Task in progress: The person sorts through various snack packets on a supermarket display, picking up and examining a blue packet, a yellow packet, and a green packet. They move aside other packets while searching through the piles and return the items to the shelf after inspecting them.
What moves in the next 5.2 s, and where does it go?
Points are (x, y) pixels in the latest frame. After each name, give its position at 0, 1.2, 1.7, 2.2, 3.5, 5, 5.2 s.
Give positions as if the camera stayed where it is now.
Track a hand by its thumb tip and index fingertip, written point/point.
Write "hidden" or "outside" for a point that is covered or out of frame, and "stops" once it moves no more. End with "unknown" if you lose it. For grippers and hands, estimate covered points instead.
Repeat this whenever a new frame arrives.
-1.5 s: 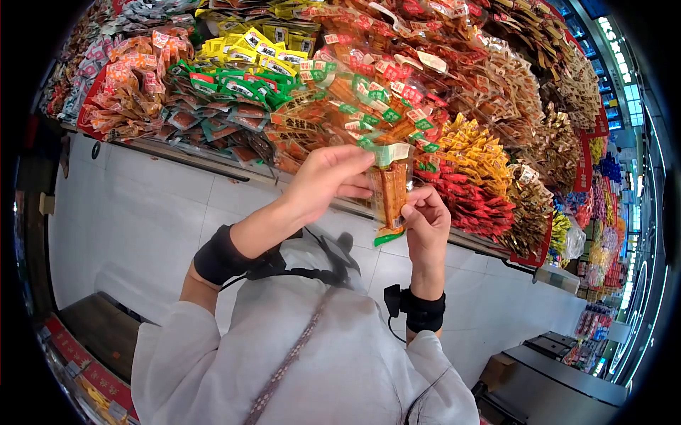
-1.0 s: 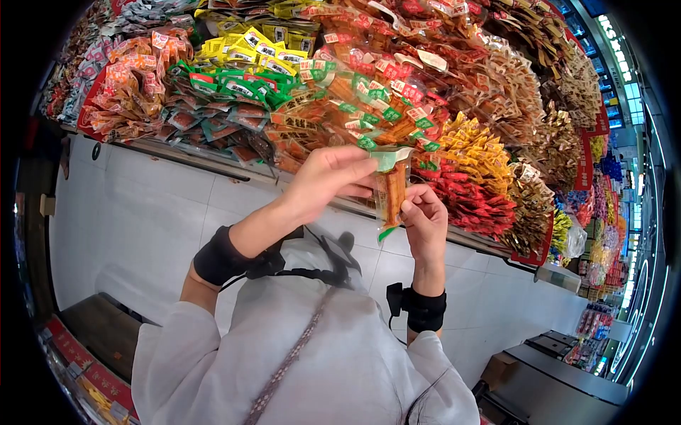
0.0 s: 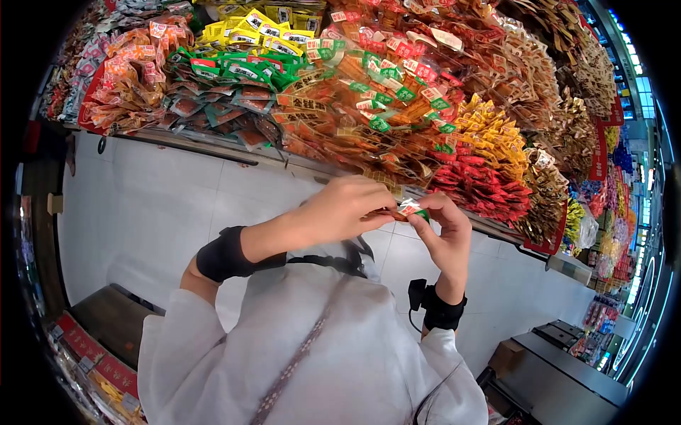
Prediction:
clear tofu snack packet with green ends: (402, 212) (416, 108) (400, 114) hidden hidden hidden hidden
left hand: (389, 220)/(387, 208) (378, 128)/(385, 126) (386, 126)/(383, 117) (391, 114)/(390, 105) (360, 158)/(372, 153) (387, 160)/(387, 153) (385, 158)/(388, 158)
right hand: (406, 221)/(415, 205) (434, 102)/(441, 98) (406, 111)/(413, 108) (411, 112)/(416, 108) (410, 213)/(412, 203) stops

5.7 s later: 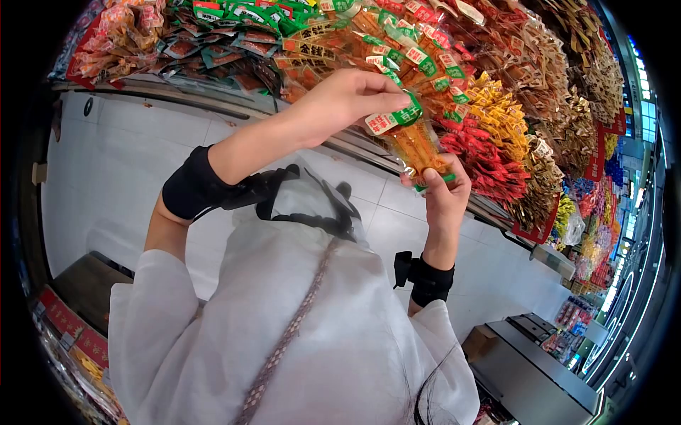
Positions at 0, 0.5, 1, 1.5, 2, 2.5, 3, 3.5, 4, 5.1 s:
clear tofu snack packet with green ends: (412, 143) (396, 161) (356, 118) outside (352, 28) (358, 43) (359, 48) hidden hidden hidden
left hand: (404, 107)/(404, 108) (374, 171)/(372, 151) (317, 125)/(314, 111) outside (326, 24)/(343, 11) (338, 39)/(345, 32) (333, 54)/(326, 45) (335, 48)/(334, 44) (340, 48)/(333, 42) (362, 11)/(348, 3)
right hand: (424, 169)/(425, 159) (412, 175)/(411, 164) (402, 145)/(403, 125) (384, 83)/(387, 65) (390, 74)/(374, 61) (388, 78)/(373, 64) (386, 76)/(374, 63) (398, 64)/(394, 61) (401, 86)/(405, 71) (412, 116)/(416, 103)

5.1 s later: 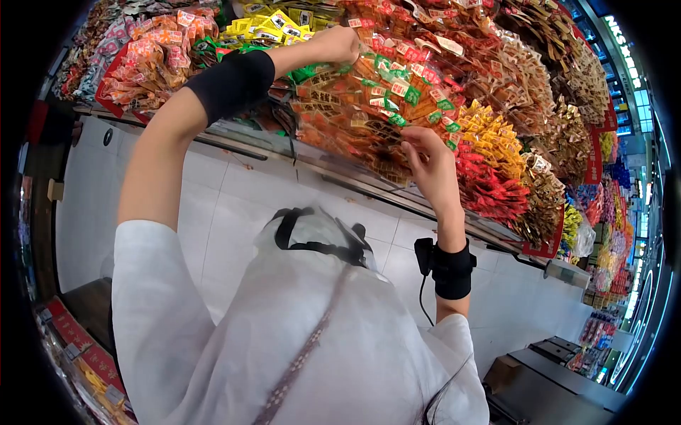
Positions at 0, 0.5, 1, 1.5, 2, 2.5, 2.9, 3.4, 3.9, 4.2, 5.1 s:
clear tofu snack packet with green ends: (365, 62) (391, 39) (395, 128) (392, 146) (391, 152) (361, 162) (336, 36) (357, 45) (367, 54) (368, 57) hidden
left hand: (360, 58)/(348, 51) outside/(401, 2) (374, 72)/(393, 72) (381, 121)/(388, 98) (380, 132)/(390, 107) (343, 163)/(342, 156) (310, 29)/(310, 26) (345, 40)/(352, 27) (353, 49)/(362, 46) (355, 57)/(355, 51) (358, 69)/(363, 60)
right hand: (407, 144)/(409, 133) (448, 124)/(444, 110) (407, 145)/(409, 143) (404, 164)/(408, 164) (401, 170)/(406, 169) (384, 173)/(386, 169) (399, 93)/(403, 77) (380, 92)/(372, 75) (376, 101)/(368, 83) (376, 101)/(368, 83) (421, 77)/(417, 61)

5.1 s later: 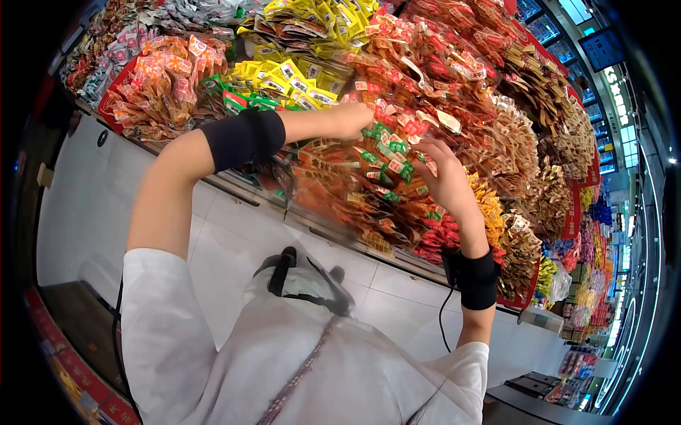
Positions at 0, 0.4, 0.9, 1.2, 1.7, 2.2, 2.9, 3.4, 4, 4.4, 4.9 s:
clear tofu snack packet with green ends: hidden hidden (398, 154) (418, 135) (408, 250) (401, 247) (395, 250) (418, 271) (497, 232) (488, 221) (456, 214)
left hand: (360, 139)/(365, 129) (363, 138)/(361, 127) (386, 149)/(388, 144) (417, 109)/(418, 104) (431, 218)/(443, 202) (397, 231)/(403, 211) (392, 248)/(399, 231) (407, 271)/(417, 265) (442, 228)/(452, 220) (441, 219)/(443, 215) (429, 216)/(434, 214)
right hand: (419, 163)/(418, 146) (423, 181)/(424, 166) (425, 225)/(425, 214) (445, 222)/(444, 212) (418, 254)/(406, 241) (404, 253)/(410, 250) (390, 262)/(397, 252) (412, 275)/(419, 267) (503, 245)/(509, 245) (497, 231)/(501, 230) (468, 216)/(474, 215)

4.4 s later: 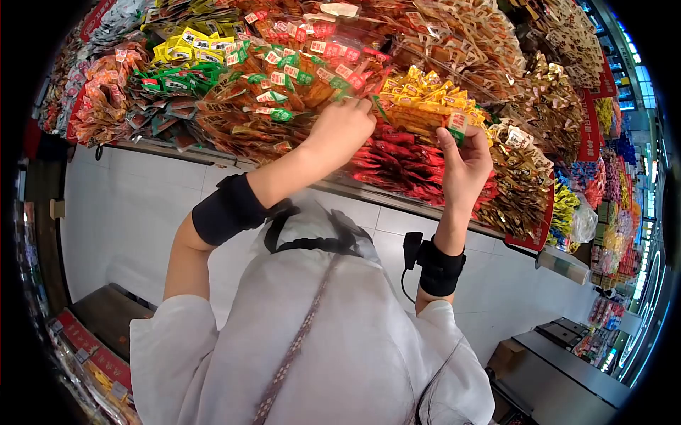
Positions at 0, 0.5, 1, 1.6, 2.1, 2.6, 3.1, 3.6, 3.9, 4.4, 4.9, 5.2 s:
clear tofu snack packet with green ends: (421, 117) (365, 116) (347, 116) (340, 113) (330, 114) (331, 111) (327, 106) (332, 107) (329, 106) (329, 107) hidden hidden
left hand: (356, 129)/(360, 123) (314, 124)/(325, 121) (317, 120)/(322, 114) (308, 107)/(316, 103) (305, 117)/(306, 113) (308, 120)/(302, 117) (310, 119)/(305, 117) (302, 118)/(301, 118) (297, 121)/(300, 122) (305, 120)/(298, 121) (328, 130)/(335, 108) (364, 166)/(377, 146)
right hand: (441, 130)/(450, 129) (387, 116)/(399, 113) (359, 113)/(366, 107) (358, 111)/(363, 108) (346, 119)/(345, 117) (347, 115)/(351, 112) (338, 118)/(343, 113) (346, 114)/(351, 105) (345, 113)/(350, 103) (345, 114)/(349, 102) (375, 134)/(380, 129) (436, 167)/(441, 165)

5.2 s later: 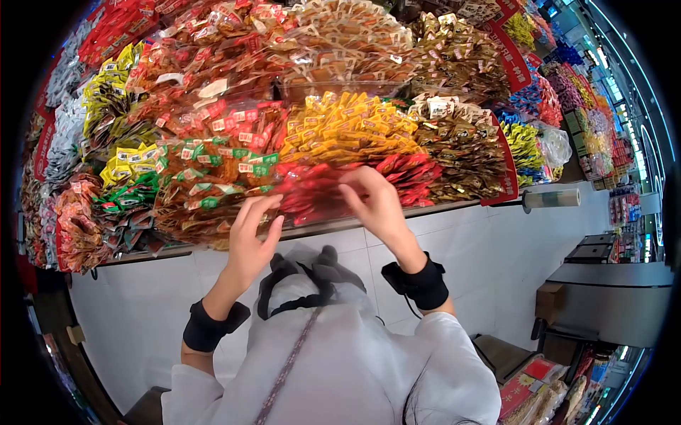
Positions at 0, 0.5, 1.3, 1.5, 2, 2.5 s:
green and white konjac snack packet: hidden hidden (434, 137) (419, 177) (393, 207) (406, 230)
left hand: (279, 218)/(279, 198) (335, 208)/(338, 188) (383, 213)/(373, 176) (406, 193)/(397, 162) (371, 194)/(374, 180) (387, 214)/(399, 206)
right hand: (345, 186)/(349, 182) (425, 97)/(425, 98) (467, 153)/(462, 154) (450, 195)/(446, 193) (416, 235)/(415, 227) (424, 237)/(385, 227)

